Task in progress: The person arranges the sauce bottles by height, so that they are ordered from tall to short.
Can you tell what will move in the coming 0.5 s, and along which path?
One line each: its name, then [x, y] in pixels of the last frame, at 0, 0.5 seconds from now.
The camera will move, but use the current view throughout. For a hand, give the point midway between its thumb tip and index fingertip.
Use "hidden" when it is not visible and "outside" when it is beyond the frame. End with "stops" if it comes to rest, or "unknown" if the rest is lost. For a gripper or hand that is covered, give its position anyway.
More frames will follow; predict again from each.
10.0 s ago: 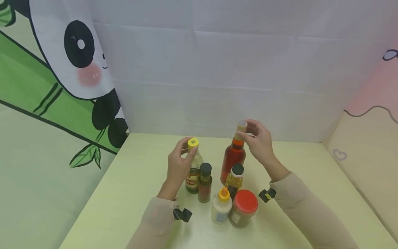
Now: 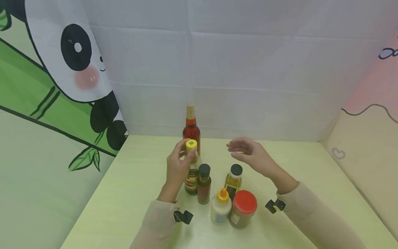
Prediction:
right hand: [225, 149] [223, 161]

